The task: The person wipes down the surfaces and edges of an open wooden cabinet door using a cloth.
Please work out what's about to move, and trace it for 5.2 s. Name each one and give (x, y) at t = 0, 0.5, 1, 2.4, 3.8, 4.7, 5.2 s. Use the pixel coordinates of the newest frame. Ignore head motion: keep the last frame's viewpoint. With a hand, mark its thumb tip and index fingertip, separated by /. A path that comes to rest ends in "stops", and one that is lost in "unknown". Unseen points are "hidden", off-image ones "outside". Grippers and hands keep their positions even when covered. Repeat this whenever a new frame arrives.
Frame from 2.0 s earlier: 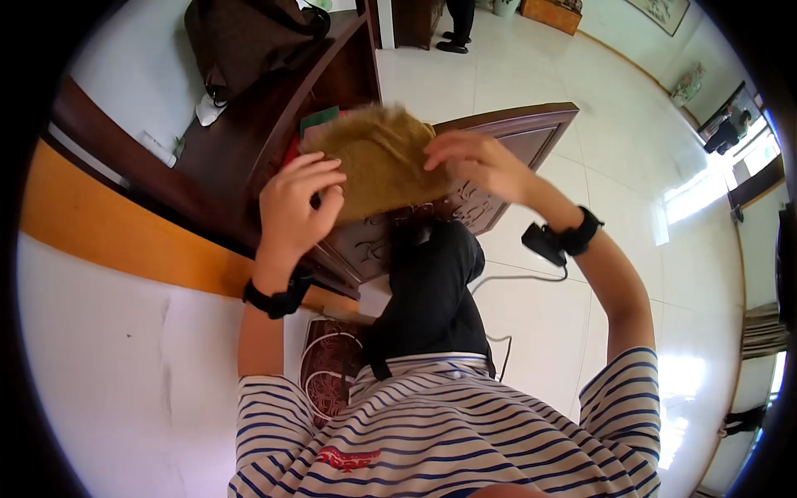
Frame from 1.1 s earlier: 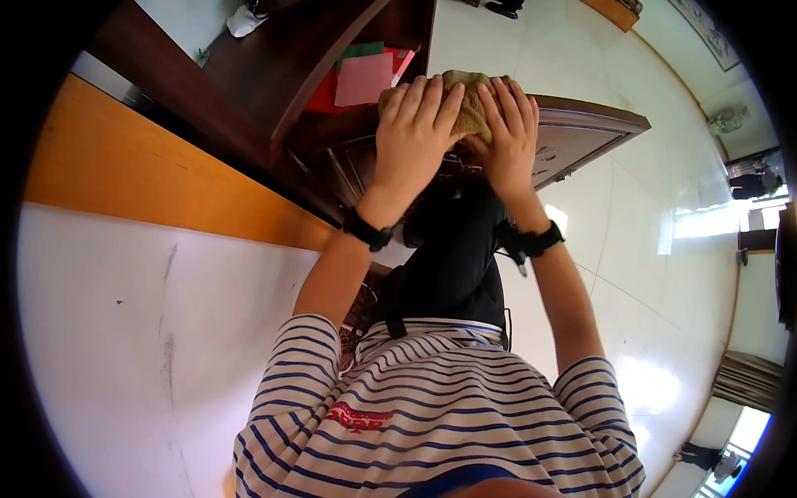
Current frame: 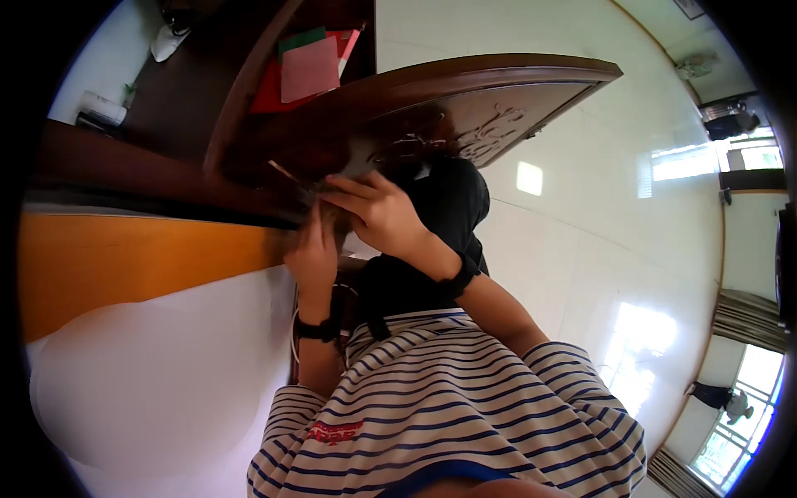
mustard-brown cloth: (331, 212) (353, 158) (358, 171) (401, 153) (379, 180) (512, 198) (492, 161)
left hand: (323, 226)/(314, 202) (341, 183)/(351, 168) (351, 191)/(360, 179) (391, 174)/(398, 154) (379, 202)/(379, 184) (498, 166)/(504, 145) (385, 133)/(383, 126)
right hand: (356, 213)/(328, 194) (360, 168)/(359, 163) (367, 179)/(365, 176) (412, 160)/(414, 157) (408, 195)/(404, 183) (523, 198)/(527, 163) (610, 181)/(620, 162)

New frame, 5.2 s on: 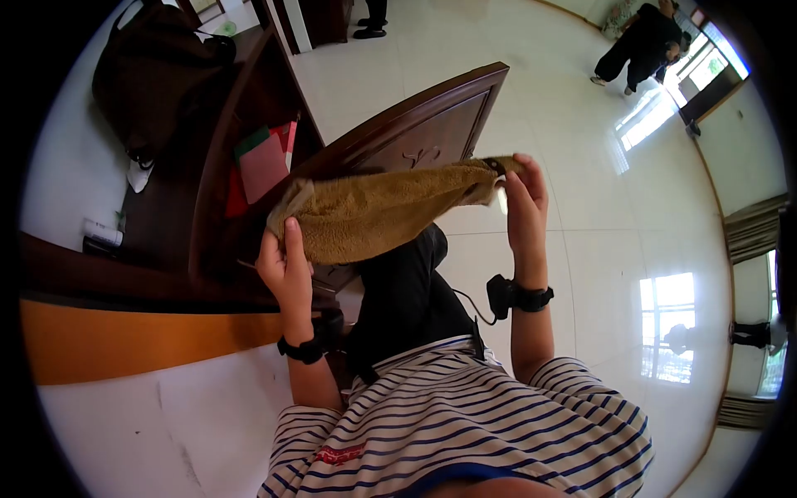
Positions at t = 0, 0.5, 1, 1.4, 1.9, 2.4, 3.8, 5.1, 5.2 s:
mustard-brown cloth: (380, 209) (318, 174) (299, 179) (316, 170) (479, 92) (477, 82) (304, 185) (327, 240) (325, 242)
left hand: (291, 220)/(293, 213) (236, 201)/(210, 188) (288, 170)/(283, 176) (295, 163)/(287, 178) (478, 85)/(461, 91) (477, 77)/(459, 78) (314, 195)/(294, 175) (323, 275)/(312, 255) (303, 275)/(304, 250)
right hand: (509, 175)/(513, 154) (372, 114)/(377, 107) (303, 166)/(309, 152) (330, 159)/(332, 140) (503, 80)/(498, 73) (498, 61)/(490, 65) (323, 169)/(321, 155) (343, 259)/(337, 243) (343, 262)/(338, 245)

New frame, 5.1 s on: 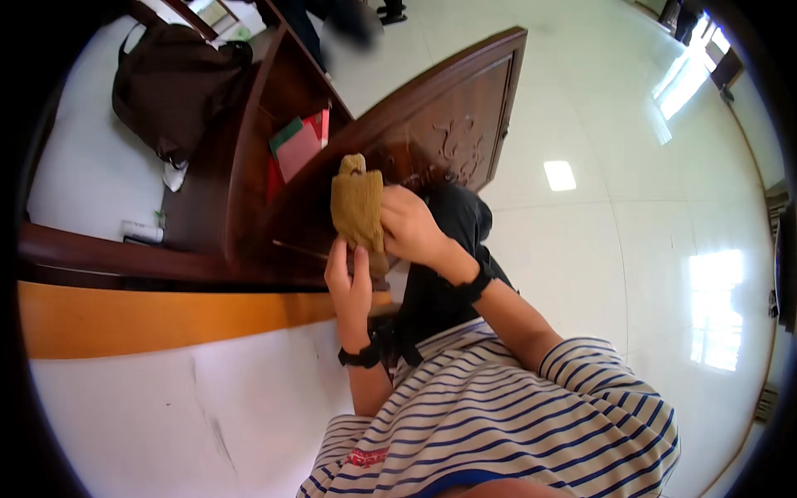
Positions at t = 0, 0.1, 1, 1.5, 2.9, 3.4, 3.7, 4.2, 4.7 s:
mustard-brown cloth: (357, 212) (354, 212) (380, 197) (349, 140) (438, 81) (433, 88) (444, 101) (429, 97) (428, 98)
left hand: (356, 247)/(345, 229) (335, 248)/(336, 224) (312, 225)/(328, 214) (300, 172)/(298, 163) (412, 75)/(406, 93) (414, 75)/(409, 95) (415, 80)/(407, 103) (392, 94)/(379, 117) (394, 97)/(381, 116)
right hand: (374, 229)/(365, 212) (372, 230)/(363, 212) (436, 202)/(431, 167) (373, 136)/(381, 88) (446, 82)/(448, 61) (438, 67)/(442, 65) (428, 75)/(446, 78) (425, 74)/(435, 76) (431, 73)/(439, 75)

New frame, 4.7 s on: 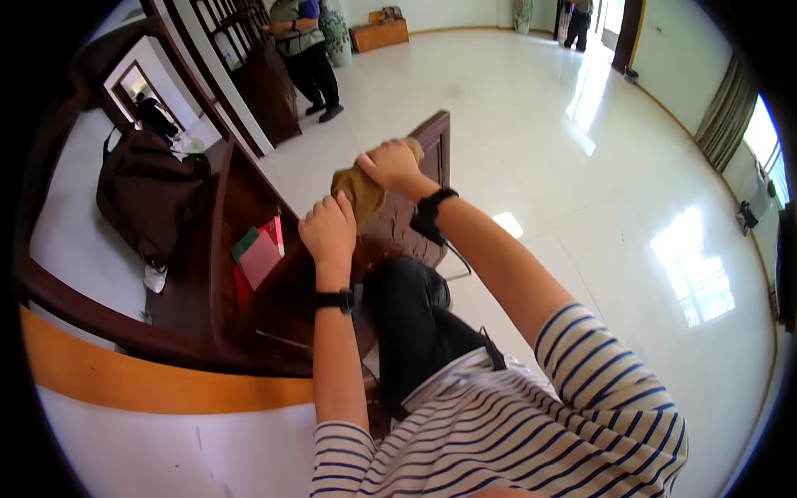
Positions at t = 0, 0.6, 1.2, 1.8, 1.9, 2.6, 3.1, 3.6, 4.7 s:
mustard-brown cloth: (365, 187) (361, 178) (337, 168) (363, 183) (354, 201) (376, 219) (423, 182) (407, 134) (375, 185)
left hand: (338, 191)/(330, 210) (338, 190)/(331, 206) (319, 184)/(311, 192) (348, 198)/(339, 196) (344, 212)/(337, 212) (355, 240)/(337, 224) (416, 225)/(406, 210) (356, 198)/(347, 191) (328, 194)/(327, 215)
right hand: (363, 165)/(370, 165) (369, 168)/(373, 158) (347, 162)/(345, 148) (374, 184)/(375, 168) (369, 210)/(367, 190) (392, 223)/(384, 192) (434, 190)/(430, 159) (421, 117)/(418, 85) (364, 158)/(376, 161)

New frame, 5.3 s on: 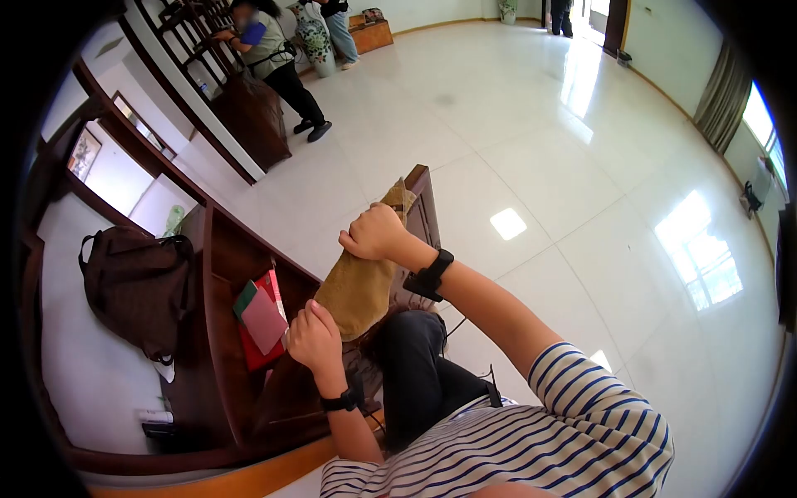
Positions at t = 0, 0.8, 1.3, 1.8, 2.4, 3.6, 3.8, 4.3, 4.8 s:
mustard-brown cloth: (361, 274) (359, 272) (355, 278) (313, 321) (332, 306) (358, 264) (362, 265) (356, 312) (353, 333)
left hand: (313, 304)/(312, 310) (313, 301)/(313, 309) (312, 310)/(311, 301) (229, 338)/(207, 333) (322, 323)/(293, 332) (319, 297)/(303, 293) (328, 287)/(315, 282) (345, 342)/(329, 331) (296, 372)/(281, 364)
right hand: (343, 236)/(367, 241) (346, 229)/(368, 238) (351, 235)/(361, 240) (311, 281)/(329, 277) (315, 277)/(337, 279) (369, 209)/(379, 197) (377, 211)/(383, 196) (368, 261)/(378, 241) (399, 276)/(394, 267)

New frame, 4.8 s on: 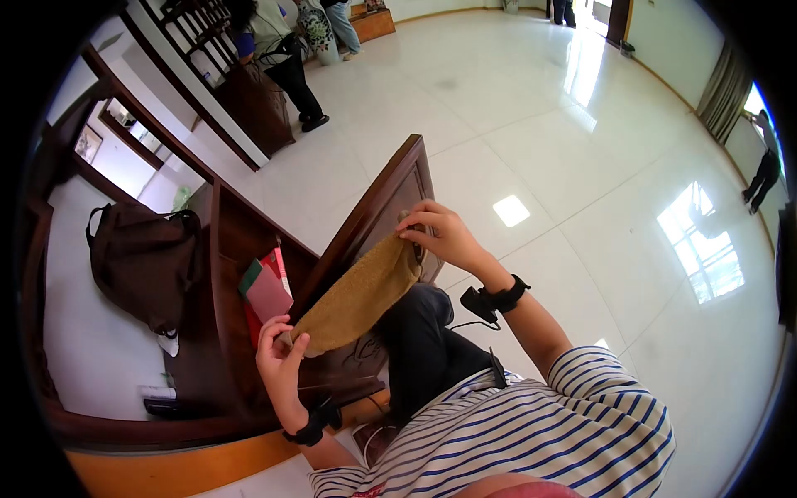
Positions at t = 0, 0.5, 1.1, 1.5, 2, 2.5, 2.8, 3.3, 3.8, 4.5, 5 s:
mustard-brown cloth: (361, 293) (361, 291) (321, 272) (321, 285) (328, 287) (318, 289) (323, 288) (338, 274) (383, 216) (400, 200) (396, 202)
left hand: (303, 334)/(288, 326) (281, 339)/(279, 337) (257, 346)/(248, 353) (258, 329)/(260, 344) (258, 329)/(253, 323) (232, 331)/(220, 322) (234, 333)/(214, 323) (327, 294)/(293, 305) (377, 230)/(348, 238) (391, 221)/(367, 204) (383, 229)/(362, 213)
right hand: (407, 236)/(402, 227) (408, 226)/(400, 219) (343, 200)/(337, 191) (342, 205)/(349, 205) (347, 208)/(355, 208) (345, 206)/(356, 207) (346, 209)/(353, 209) (322, 251)/(335, 244) (375, 188)/(386, 186) (400, 174)/(407, 173) (389, 164)/(395, 172)

